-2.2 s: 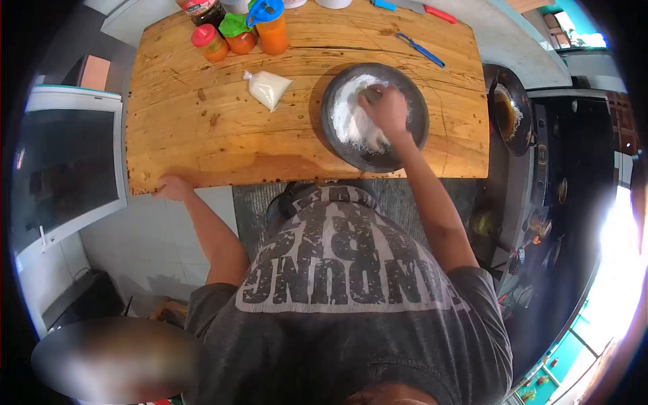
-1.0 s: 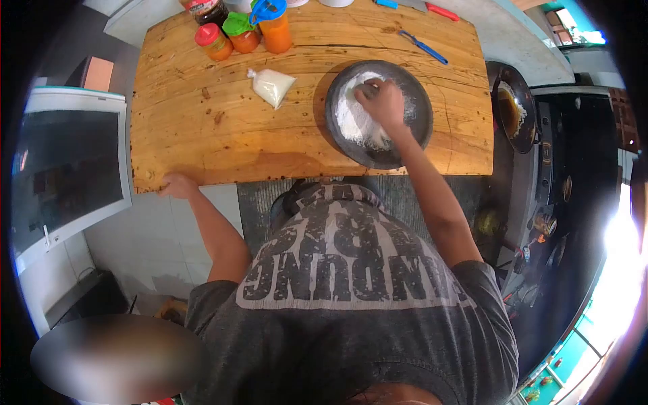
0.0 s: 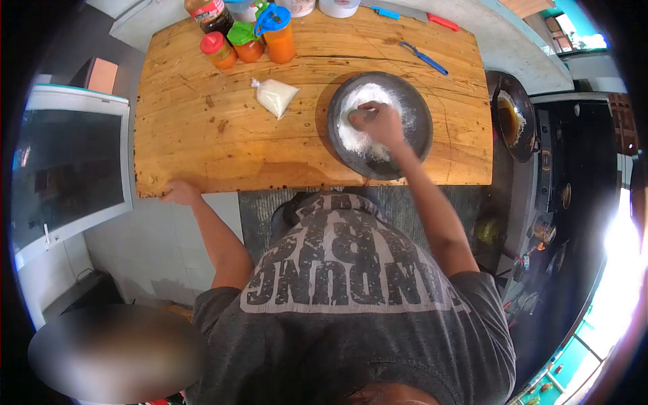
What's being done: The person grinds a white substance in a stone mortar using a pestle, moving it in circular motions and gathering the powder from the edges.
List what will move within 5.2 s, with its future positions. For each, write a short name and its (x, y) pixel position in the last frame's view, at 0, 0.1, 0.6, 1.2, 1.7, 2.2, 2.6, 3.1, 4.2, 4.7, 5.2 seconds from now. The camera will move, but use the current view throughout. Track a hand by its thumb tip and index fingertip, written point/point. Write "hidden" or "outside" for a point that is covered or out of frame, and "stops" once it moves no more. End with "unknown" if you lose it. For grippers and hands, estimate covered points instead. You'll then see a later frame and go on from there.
grey stone pestle: (363, 115) (359, 124) (366, 112) (381, 113) (374, 131) (368, 136) (391, 142) (386, 150) (363, 127) (366, 121) (377, 114)
right hand: (352, 118)/(362, 109) (349, 127)/(358, 116) (358, 115)/(367, 105) (368, 114)/(379, 107) (361, 132)/(372, 123) (358, 140)/(367, 125) (382, 144)/(390, 131) (373, 150)/(384, 137) (355, 130)/(362, 118) (357, 125)/(366, 113) (367, 117)/(375, 109)

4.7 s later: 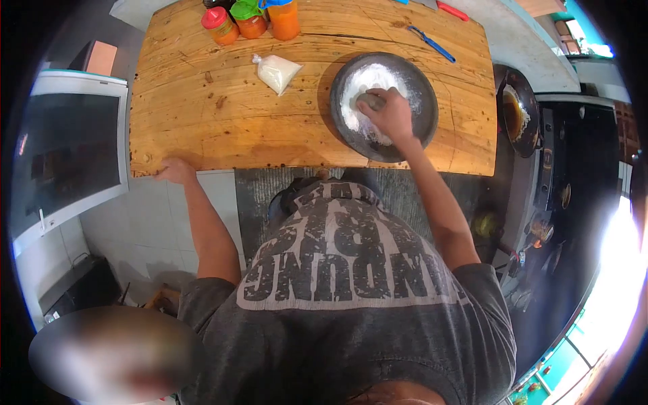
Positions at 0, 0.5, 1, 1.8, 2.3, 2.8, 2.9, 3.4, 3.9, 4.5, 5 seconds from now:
grey stone pestle: (371, 101) (382, 94) (389, 111) (400, 123) (396, 120) (392, 116) (402, 121) (402, 131) (394, 142) (386, 138) (383, 126)
right hand: (361, 104)/(370, 93) (372, 97)/(380, 89) (381, 112)/(390, 105) (393, 124)/(401, 112) (389, 120)/(398, 111) (385, 119)/(393, 106) (394, 123)/(402, 110) (395, 134)/(401, 120) (389, 146)/(393, 129) (380, 146)/(382, 130) (378, 124)/(384, 112)

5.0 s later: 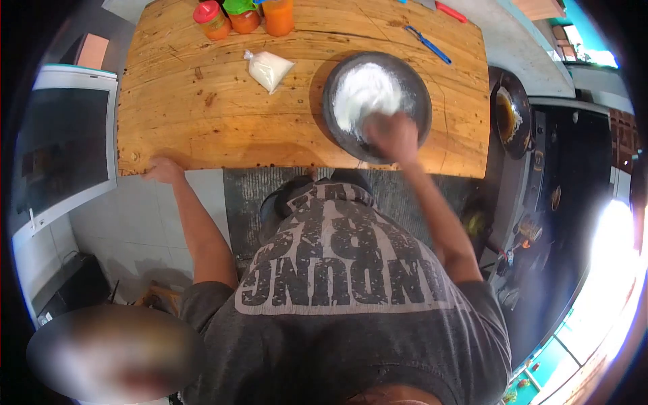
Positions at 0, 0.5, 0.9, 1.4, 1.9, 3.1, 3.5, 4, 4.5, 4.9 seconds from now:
grey stone pestle: (376, 127) (368, 124) (366, 120) (365, 110) (370, 86) (381, 123) (391, 127) (383, 117) (382, 103) (380, 111)
right hand: (371, 125)/(377, 112) (360, 126)/(367, 113) (357, 123)/(365, 111) (354, 113)/(364, 100) (359, 88)/(369, 78) (371, 123)/(381, 111) (382, 126)/(390, 114) (376, 120)/(385, 108) (372, 107)/(381, 96) (372, 111)/(381, 100)

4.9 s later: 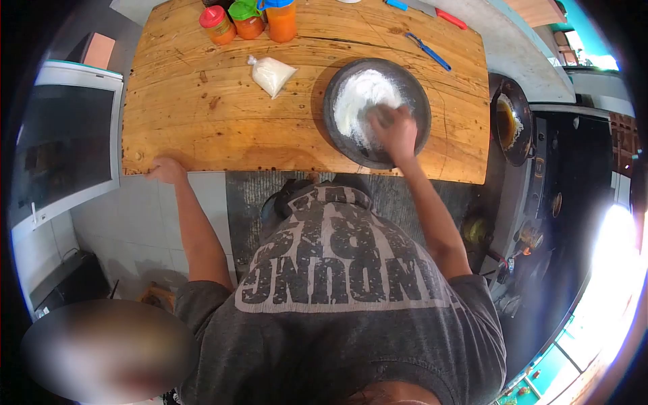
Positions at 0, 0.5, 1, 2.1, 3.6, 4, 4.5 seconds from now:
grey stone pestle: (380, 116) (384, 110) (374, 108) (355, 113) (396, 75) (384, 76) (370, 73)
right hand: (371, 116)/(380, 106) (376, 113)/(383, 104) (365, 112)/(370, 104) (347, 115)/(355, 105) (389, 69)/(400, 70) (371, 77)/(382, 75) (359, 74)/(367, 69)

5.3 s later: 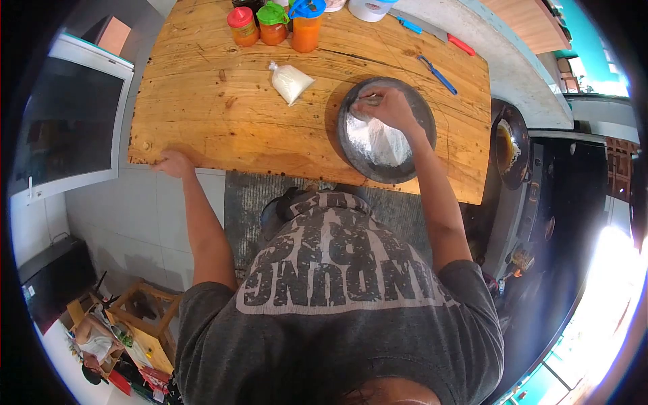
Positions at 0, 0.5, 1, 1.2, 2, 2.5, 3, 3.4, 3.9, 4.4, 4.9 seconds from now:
grey stone pestle: (367, 104) (361, 114) (360, 134) (362, 140) (380, 105) (376, 116) (365, 131) (362, 128) (367, 129) (374, 110) (379, 112)
right hand: (355, 111)/(364, 102) (352, 119)/(359, 109) (353, 140)/(359, 127) (357, 150)/(360, 136) (371, 103)/(376, 99) (367, 116)/(376, 107) (356, 133)/(364, 121) (355, 128)/(362, 118) (360, 129)/(369, 120) (366, 112)/(374, 101) (373, 112)/(379, 104)

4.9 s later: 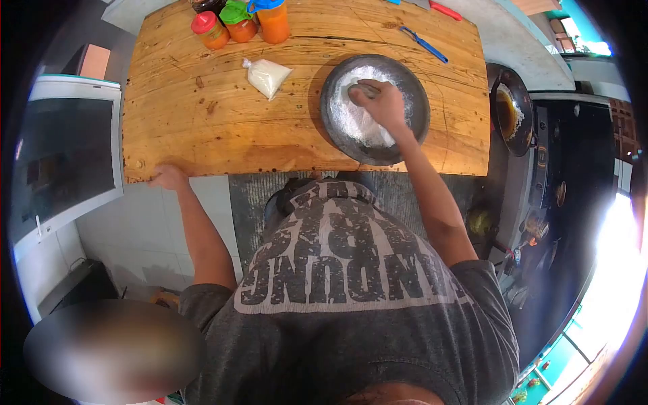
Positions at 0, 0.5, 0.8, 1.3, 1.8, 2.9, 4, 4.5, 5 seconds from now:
grey stone pestle: (362, 92) (370, 102) (365, 87) (369, 93) (359, 121) (364, 94) (371, 140) (358, 122) (356, 132)
left hand: (156, 165)/(147, 181) (156, 166)/(146, 181) (156, 165)/(147, 181) (156, 167)/(149, 182) (157, 165)/(147, 181) (160, 149)/(139, 160) (339, 100)/(327, 98) (175, 150)/(169, 151) (177, 155)/(165, 166)
right hand: (355, 93)/(362, 84) (360, 104)/(366, 97) (356, 88)/(364, 79) (358, 96)/(365, 91) (351, 119)/(358, 108) (354, 93)/(360, 87) (365, 145)/(372, 133) (348, 118)/(360, 119) (347, 130)/(353, 126)

